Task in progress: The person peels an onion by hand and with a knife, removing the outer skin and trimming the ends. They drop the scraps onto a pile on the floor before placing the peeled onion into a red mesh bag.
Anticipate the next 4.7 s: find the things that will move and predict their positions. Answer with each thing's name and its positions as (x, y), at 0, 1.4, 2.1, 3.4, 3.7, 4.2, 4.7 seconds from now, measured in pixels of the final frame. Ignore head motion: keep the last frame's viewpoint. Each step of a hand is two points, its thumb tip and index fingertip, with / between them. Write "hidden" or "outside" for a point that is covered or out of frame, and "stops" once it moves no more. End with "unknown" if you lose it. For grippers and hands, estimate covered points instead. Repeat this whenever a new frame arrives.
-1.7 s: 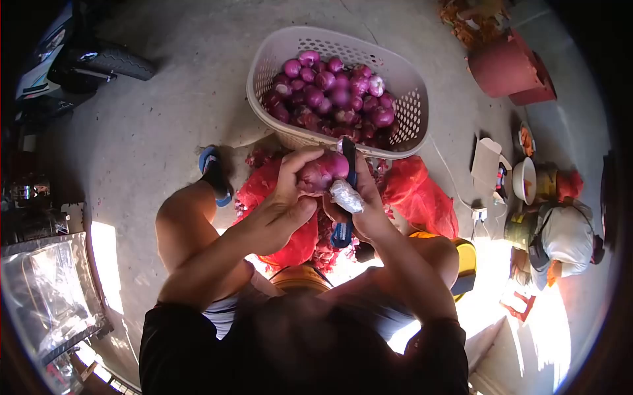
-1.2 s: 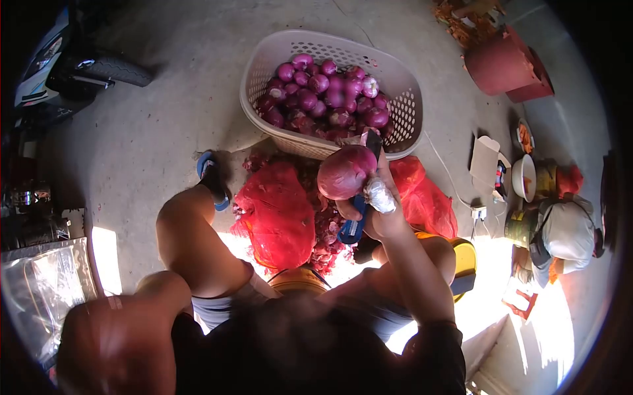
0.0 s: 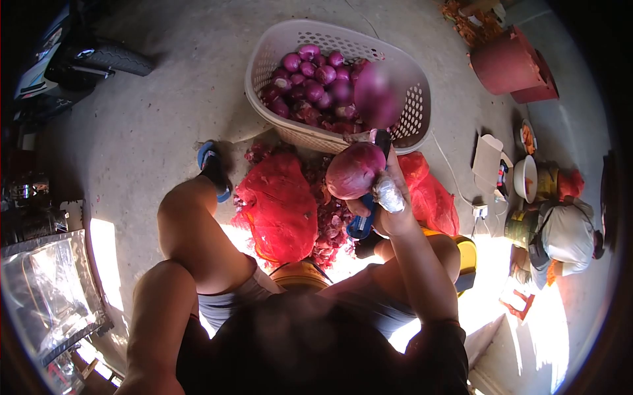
red onion: (355, 171) (344, 173) (316, 160) (309, 160) (308, 159) (316, 162) (309, 153)
small blue-handled knife: (371, 194) (365, 193) (376, 172) (351, 177) (348, 175) (354, 163) (344, 183)
right hand: (373, 177)/(374, 123) (354, 185)/(363, 127) (347, 183)/(363, 144) (336, 196)/(344, 159) (339, 194)/(342, 161) (346, 178)/(353, 146) (334, 196)/(346, 150)

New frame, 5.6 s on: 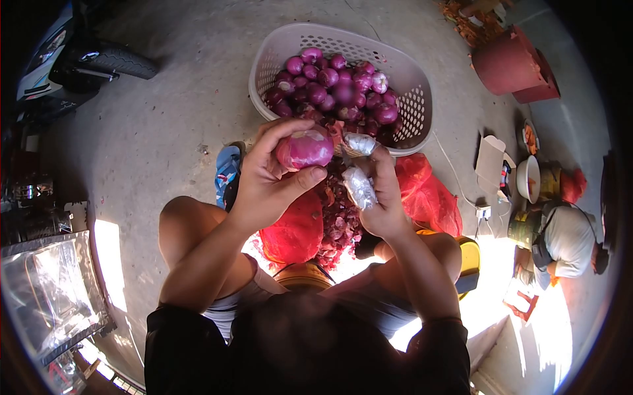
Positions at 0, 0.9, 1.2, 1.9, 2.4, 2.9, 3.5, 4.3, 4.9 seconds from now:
small blue-handled knife: (354, 168) (346, 176) (346, 175) (347, 175) (362, 153) (352, 177) (354, 180) (350, 186) (364, 166)
left hand: (320, 174)/(309, 124) (309, 178)/(301, 115) (309, 178)/(303, 114) (303, 181)/(300, 105) (303, 172)/(293, 109) (302, 166)/(300, 114) (294, 147)/(310, 132) (289, 142)/(310, 126) (289, 146)/(309, 124)
right hand: (344, 179)/(354, 139) (333, 195)/(345, 151) (334, 194)/(340, 152) (332, 191)/(340, 148) (352, 167)/(356, 131) (338, 196)/(346, 150) (344, 203)/(336, 162) (336, 206)/(332, 162) (347, 178)/(351, 149)

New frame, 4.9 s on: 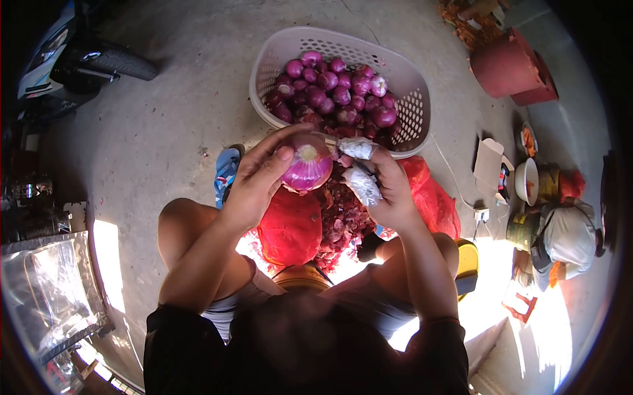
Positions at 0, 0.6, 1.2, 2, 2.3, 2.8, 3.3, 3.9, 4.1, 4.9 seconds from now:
small blue-handled knife: (362, 168) (350, 182) (361, 167) (351, 178) (358, 166) (351, 182) (356, 170) (350, 181) (351, 184) (358, 167)
left hand: (289, 148)/(309, 127) (293, 150)/(304, 120) (294, 153)/(308, 122) (290, 149)/(307, 128) (286, 148)/(306, 126) (283, 143)/(305, 123) (288, 149)/(310, 133) (302, 162)/(306, 121) (306, 162)/(310, 123) (313, 175)/(315, 129)
right hand: (346, 179)/(350, 150) (335, 200)/(332, 162) (338, 175)/(342, 144) (336, 198)/(334, 160) (337, 181)/(343, 149) (339, 202)/(333, 161) (336, 186)/(335, 151) (335, 201)/(343, 154) (339, 204)/(336, 163) (341, 184)/(340, 152)

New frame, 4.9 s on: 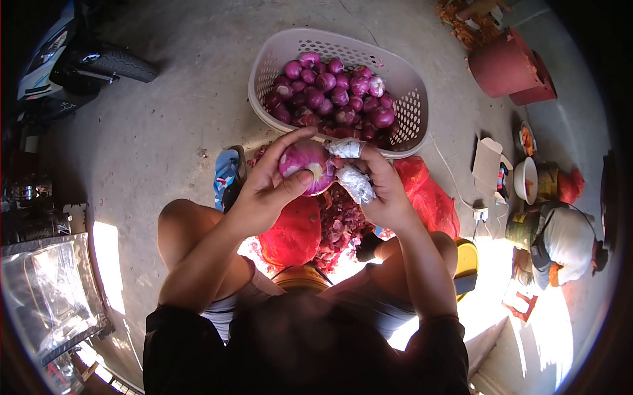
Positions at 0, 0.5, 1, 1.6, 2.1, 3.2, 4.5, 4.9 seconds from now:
small blue-handled knife: (356, 167) (355, 181) (358, 186) (354, 179) (355, 187) (355, 179) (352, 173) (360, 158)
left hand: (311, 175)/(313, 129) (299, 164)/(300, 122) (303, 160)/(311, 139) (300, 155)/(314, 144) (297, 158)/(310, 141) (304, 171)/(304, 133) (308, 170)/(301, 130) (302, 170)/(299, 126)
right hand: (339, 184)/(338, 151) (338, 196)/(342, 153) (352, 198)/(339, 167) (339, 197)/(331, 160) (346, 205)/(333, 165) (339, 194)/(344, 155) (335, 192)/(336, 152) (343, 175)/(348, 139)

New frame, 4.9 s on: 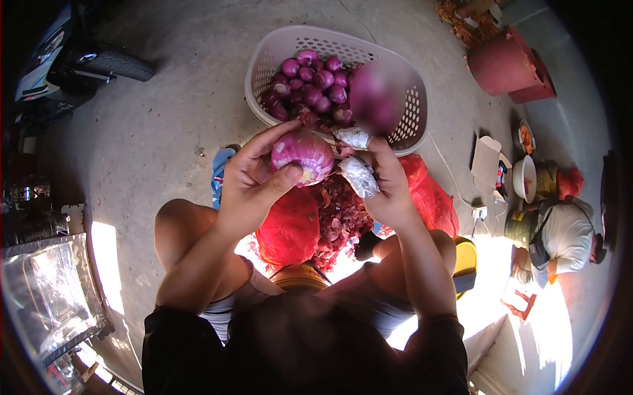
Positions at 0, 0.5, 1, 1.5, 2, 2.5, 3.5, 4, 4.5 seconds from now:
red onion: (302, 157) (280, 149) (297, 152) (294, 161) (294, 168) (295, 166) (298, 174) (295, 175) (294, 176)
small blue-handled knife: (358, 157) (351, 183) (356, 182) (359, 186) (359, 188) (355, 187) (359, 173) (354, 191) (351, 187)
left hand: (298, 170)/(295, 124) (266, 145)/(281, 115) (286, 149)/(293, 114) (279, 147)/(304, 122) (263, 140)/(320, 140) (262, 132)/(318, 140) (268, 137)/(320, 154) (271, 141)/(314, 152) (276, 142)/(314, 153)
right hand: (341, 175)/(346, 138) (337, 200)/(339, 150) (342, 200)/(341, 147) (341, 199)/(329, 156) (343, 202)/(328, 156) (346, 205)/(331, 164) (339, 189)/(339, 154) (337, 204)/(330, 158) (337, 208)/(324, 170)

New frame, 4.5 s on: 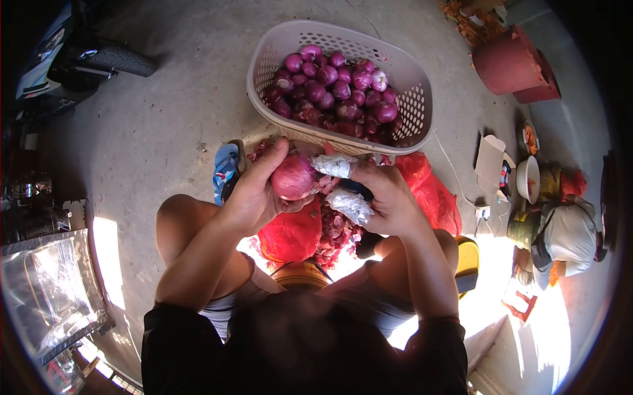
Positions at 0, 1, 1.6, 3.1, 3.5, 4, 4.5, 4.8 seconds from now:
red onion: (295, 174) (300, 170) (300, 158) (302, 163) (305, 168) (309, 167) (289, 149) (291, 151)
small blue-handled knife: (354, 187) (368, 167) (385, 161) (359, 187) (359, 177) (383, 153) (360, 181) (361, 176)
left hand: (277, 138)/(316, 150) (302, 166)/(315, 136) (310, 175)/(303, 117) (293, 160)/(308, 126) (300, 170)/(313, 132) (306, 193)/(309, 128) (270, 164)/(286, 110) (281, 180)/(292, 108)
right hand: (340, 208)/(326, 169) (347, 181)/(357, 145) (365, 177)/(375, 131) (345, 206)/(334, 166) (346, 196)/(337, 157) (362, 167)/(365, 125) (350, 197)/(347, 156) (349, 193)/(358, 146)

